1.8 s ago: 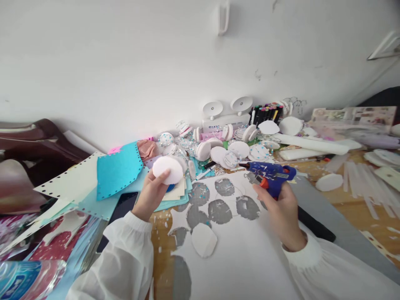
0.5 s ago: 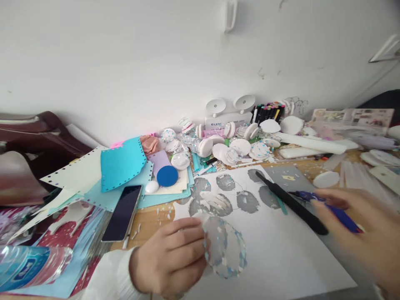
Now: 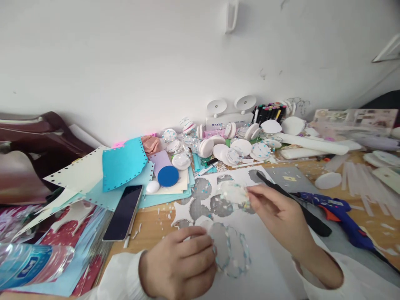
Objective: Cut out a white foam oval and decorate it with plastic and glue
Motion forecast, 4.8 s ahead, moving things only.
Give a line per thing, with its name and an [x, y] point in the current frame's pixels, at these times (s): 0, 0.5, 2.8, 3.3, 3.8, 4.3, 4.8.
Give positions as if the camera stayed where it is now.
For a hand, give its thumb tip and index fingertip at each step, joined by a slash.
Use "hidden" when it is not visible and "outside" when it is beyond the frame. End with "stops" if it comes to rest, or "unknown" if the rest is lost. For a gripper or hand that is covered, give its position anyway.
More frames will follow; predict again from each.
blue hot glue gun: [338, 212] [338, 212] hidden hidden [255, 204] [248, 205] [248, 207]
smooth white foam oval: [192, 222] [193, 219] [201, 178] stops
rough-edged white foam oval: [208, 231] [208, 231] [199, 208] [199, 206] [201, 207] stops
left hand: [213, 272]/[216, 268] [188, 219]/[193, 216] [192, 205]/[204, 194] [191, 205]/[201, 191] [197, 221]/[207, 195] [198, 226]/[209, 198] [197, 223]/[209, 197]
right hand: [250, 197]/[247, 195] [233, 143]/[231, 133] unknown

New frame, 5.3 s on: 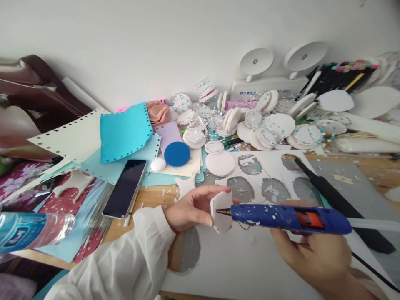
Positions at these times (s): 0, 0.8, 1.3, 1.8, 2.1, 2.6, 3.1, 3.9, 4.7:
blue hot glue gun: [294, 220] [292, 224] [291, 226] [296, 224] [300, 227] [299, 228] [305, 224] [310, 215] hidden
rough-edged white foam oval: [222, 212] [220, 204] [218, 202] [214, 199] [219, 204] [219, 204] [215, 202] [216, 204] [228, 224]
left hand: [212, 226]/[229, 189] [210, 217]/[224, 182] [207, 210]/[220, 182] [200, 206]/[216, 179] [208, 213]/[219, 184] [207, 214]/[219, 185] [203, 208]/[216, 182] [201, 209]/[219, 183] [211, 237]/[231, 201]
right hand: [271, 214]/[275, 207] [274, 218]/[277, 211] [273, 219]/[277, 211] [277, 217]/[282, 208] [270, 218]/[283, 211] [276, 219]/[285, 212] [286, 214]/[292, 208] [287, 207]/[295, 204] unknown

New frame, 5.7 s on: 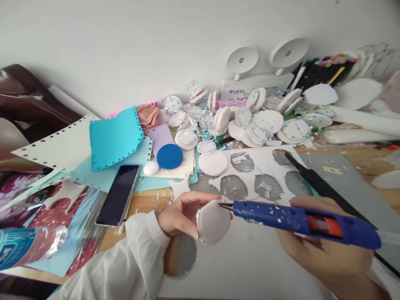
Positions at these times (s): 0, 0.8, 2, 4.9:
blue hot glue gun: [306, 223] [303, 218] [285, 228] outside
rough-edged white foam oval: [213, 222] [209, 213] [212, 209] [209, 198]
left hand: [196, 242]/[218, 199] [190, 228]/[209, 191] [204, 220]/[215, 189] [197, 198]/[211, 180]
right hand: [275, 210]/[287, 207] [279, 209]/[285, 205] [265, 219]/[272, 212] outside

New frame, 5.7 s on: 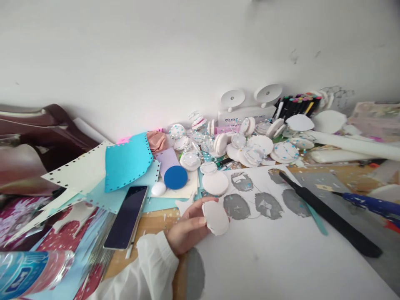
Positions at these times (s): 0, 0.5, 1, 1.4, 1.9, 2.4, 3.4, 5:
rough-edged white foam oval: [216, 217] [214, 214] [214, 215] [220, 229] [222, 247] [223, 249] [222, 245] [220, 242]
thin silver wire coil: [251, 201] [250, 204] [245, 210] [242, 258] [236, 274] [237, 273] [235, 267] [231, 259]
left hand: [206, 221]/[217, 201] [203, 213]/[217, 199] [201, 209]/[221, 200] [208, 213]/[235, 218] [214, 225]/[246, 242] [214, 227]/[245, 247] [215, 227]/[244, 242] [208, 222]/[241, 234]

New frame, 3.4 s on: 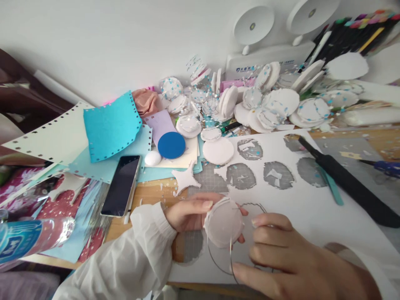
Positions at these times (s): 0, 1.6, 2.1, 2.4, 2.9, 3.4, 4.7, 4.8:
rough-edged white foam oval: [224, 223] [220, 219] [220, 230] [217, 223] [218, 204] [224, 215] [233, 205] [233, 203]
thin silver wire coil: [236, 239] [232, 233] [239, 256] [239, 244] [244, 208] [252, 221] [238, 207] [238, 205]
left hand: [216, 204]/[249, 217] [208, 198]/[246, 209] [214, 203]/[252, 238] [204, 197]/[244, 221] [204, 216]/[220, 180] [207, 209]/[230, 191] [216, 198]/[224, 182] [215, 196]/[220, 181]
right hand: [252, 266]/[234, 272] [252, 258]/[228, 259] [284, 230]/[269, 224] [247, 199]/[234, 205] [254, 208]/[250, 216] [259, 207]/[237, 201] [258, 194]/[245, 181] [258, 193]/[246, 180]

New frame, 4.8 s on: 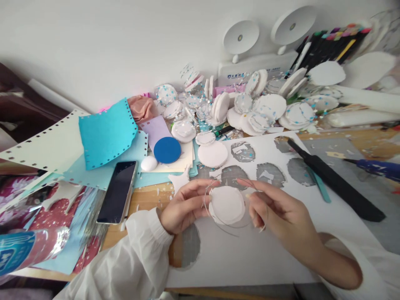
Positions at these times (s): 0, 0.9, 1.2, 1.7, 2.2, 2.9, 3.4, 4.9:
rough-edged white foam oval: [227, 205] [224, 204] [224, 204] [226, 201] [226, 198] [224, 196] [225, 198] [228, 232]
thin silver wire coil: [231, 207] [230, 207] [229, 206] [236, 199] [240, 198] [232, 192] [235, 194] [255, 244]
left hand: [210, 199]/[215, 184] [209, 193]/[212, 186] [210, 193]/[213, 185] [205, 191]/[215, 178] [211, 201]/[209, 190] [199, 182]/[200, 197] [215, 220]/[215, 175] [217, 264]/[236, 203]
right hand: [250, 195]/[239, 183] [247, 198]/[237, 187] [247, 199]/[239, 192] [251, 195]/[246, 192] [252, 194]/[247, 191] [248, 194]/[244, 190] [251, 195]/[247, 192] [236, 275]/[229, 207]

